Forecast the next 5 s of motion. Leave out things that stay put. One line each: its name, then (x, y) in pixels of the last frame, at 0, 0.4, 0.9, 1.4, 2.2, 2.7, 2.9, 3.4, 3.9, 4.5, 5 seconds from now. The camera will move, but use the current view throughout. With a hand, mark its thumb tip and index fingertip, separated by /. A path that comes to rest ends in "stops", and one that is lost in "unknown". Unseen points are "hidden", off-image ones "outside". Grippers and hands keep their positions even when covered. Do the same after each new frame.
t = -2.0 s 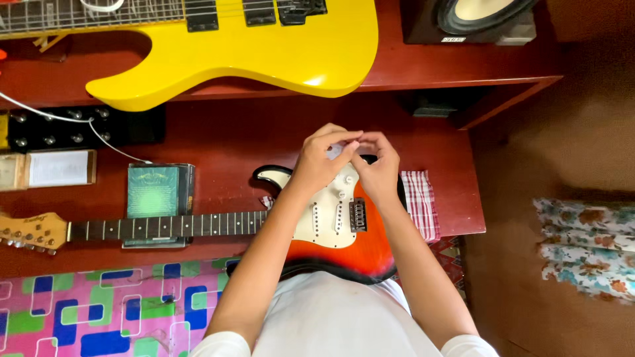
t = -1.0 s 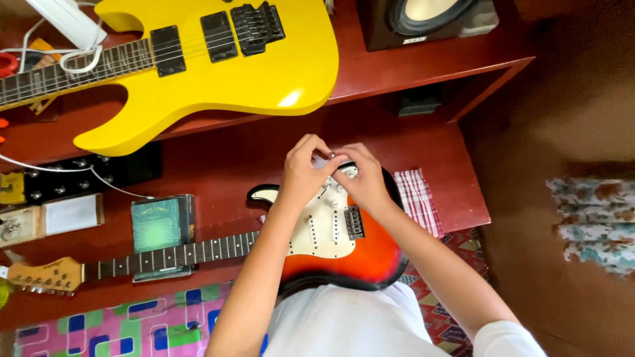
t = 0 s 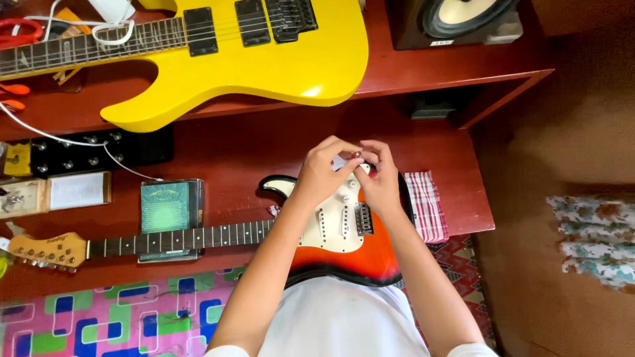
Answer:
red-handled screwdriver: (355, 157) (354, 155) (356, 154) (379, 158) (404, 171) (352, 172) (316, 184) (149, 236) outside outside outside
left hand: (359, 164)/(360, 152) (359, 158)/(358, 150) (357, 161)/(356, 150) (339, 179)/(345, 177) (344, 179)/(336, 177) (336, 179)/(333, 178) (298, 185)/(300, 185) (146, 239)/(152, 234) (6, 294)/(16, 289) outside outside
right hand: (355, 168)/(362, 142) (352, 165)/(357, 144) (349, 169)/(349, 152) (371, 152)/(366, 151) (404, 162)/(393, 161) (343, 176)/(343, 176) (308, 191)/(309, 183) (144, 243)/(142, 239) (3, 302)/outside outside outside

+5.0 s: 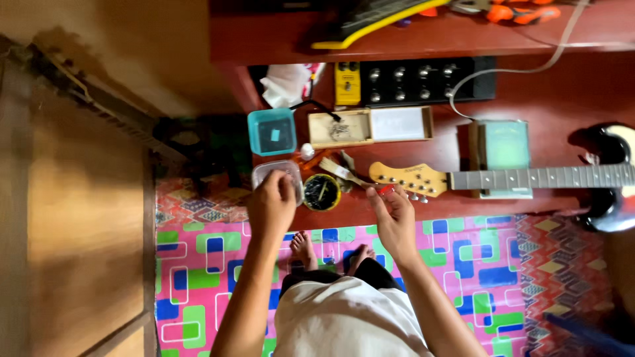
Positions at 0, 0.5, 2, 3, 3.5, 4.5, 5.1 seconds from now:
red-handled screwdriver: (382, 189) (618, 227) outside outside outside outside outside
left hand: (286, 179)/(288, 179) (548, 209)/(557, 199) outside outside outside outside outside
right hand: (373, 193)/(370, 197) (627, 220)/(599, 225) outside outside outside outside outside

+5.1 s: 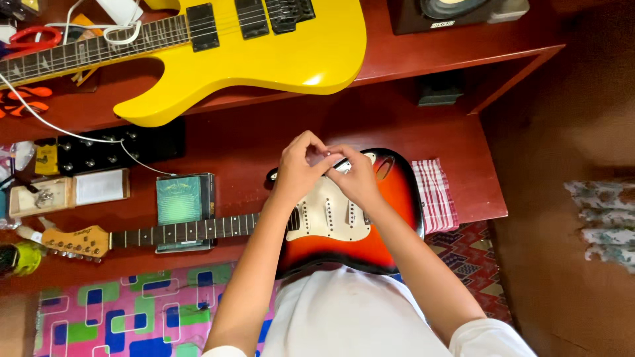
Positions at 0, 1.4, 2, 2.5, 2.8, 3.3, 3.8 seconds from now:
left hand: (335, 159)/(327, 149) (331, 156)/(333, 147) (339, 159)/(338, 140) (329, 155)/(332, 145) (335, 157)/(335, 142) (334, 158)/(330, 148) (349, 164)/(342, 149)

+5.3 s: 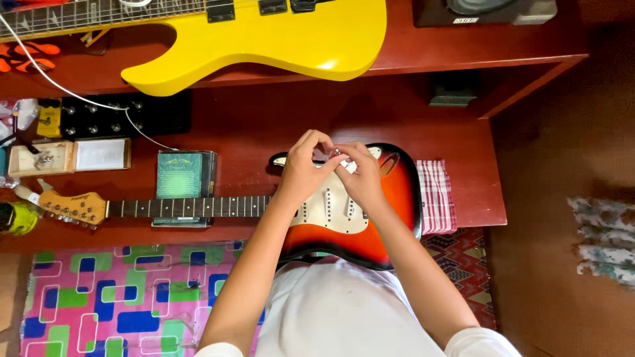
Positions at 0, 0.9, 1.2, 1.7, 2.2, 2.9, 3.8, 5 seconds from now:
red-handled screwdriver: (334, 153) (337, 149) (333, 147) (336, 145) (335, 146) (337, 144) (333, 150) (347, 144)
left hand: (342, 160)/(333, 148) (346, 156)/(347, 140) (345, 152)/(335, 144) (341, 150)/(342, 139) (338, 150)/(334, 139) (338, 149)/(340, 137) (331, 154)/(334, 145) (332, 152)/(333, 144)
right hand: (334, 162)/(331, 148) (338, 160)/(342, 136) (330, 158)/(330, 136) (337, 153)/(339, 134) (335, 156)/(333, 142) (337, 154)/(340, 127) (332, 157)/(336, 137) (346, 152)/(344, 133)

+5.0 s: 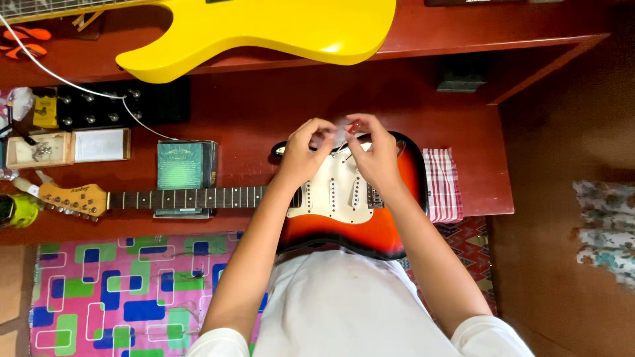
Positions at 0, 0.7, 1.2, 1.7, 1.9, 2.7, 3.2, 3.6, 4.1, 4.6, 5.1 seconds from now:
red-handled screwdriver: (351, 130) (347, 142) (354, 147) (360, 153) (331, 171) (62, 239) outside outside outside (48, 259) (200, 289)
left hand: (336, 139)/(336, 130) (330, 160)/(331, 159) (334, 158)/(328, 156) (327, 166)/(329, 165) (312, 183)/(315, 183) (84, 244)/(89, 238) outside/(3, 226) outside outside (50, 229)/(74, 228) (204, 247)/(218, 238)
right hand: (350, 139)/(348, 119) (351, 144)/(348, 139) (346, 146)/(348, 150) (350, 168)/(351, 158) (318, 188)/(319, 182) (71, 250)/(79, 253) outside outside outside (38, 283)/(39, 274) (175, 322)/(173, 306)

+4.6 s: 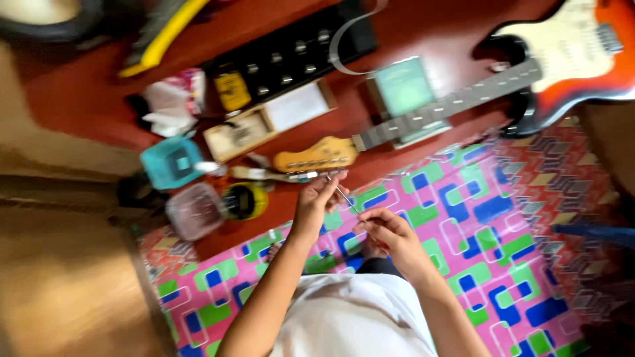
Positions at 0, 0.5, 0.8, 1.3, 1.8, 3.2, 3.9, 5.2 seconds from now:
red-handled screwdriver: (352, 206) (532, 166) (590, 132) outside outside outside stops
left hand: (336, 179)/(345, 176) (496, 136)/(492, 129) (521, 104)/(519, 101) (516, 39)/(514, 28) (514, 41)/(519, 34) (515, 38)/(515, 35) (519, 36)/(519, 34) (521, 34)/(520, 32)
right hand: (365, 227)/(360, 219) (557, 187)/(543, 177) (620, 138)/(608, 115) outside/(601, 5) outside outside outside outside

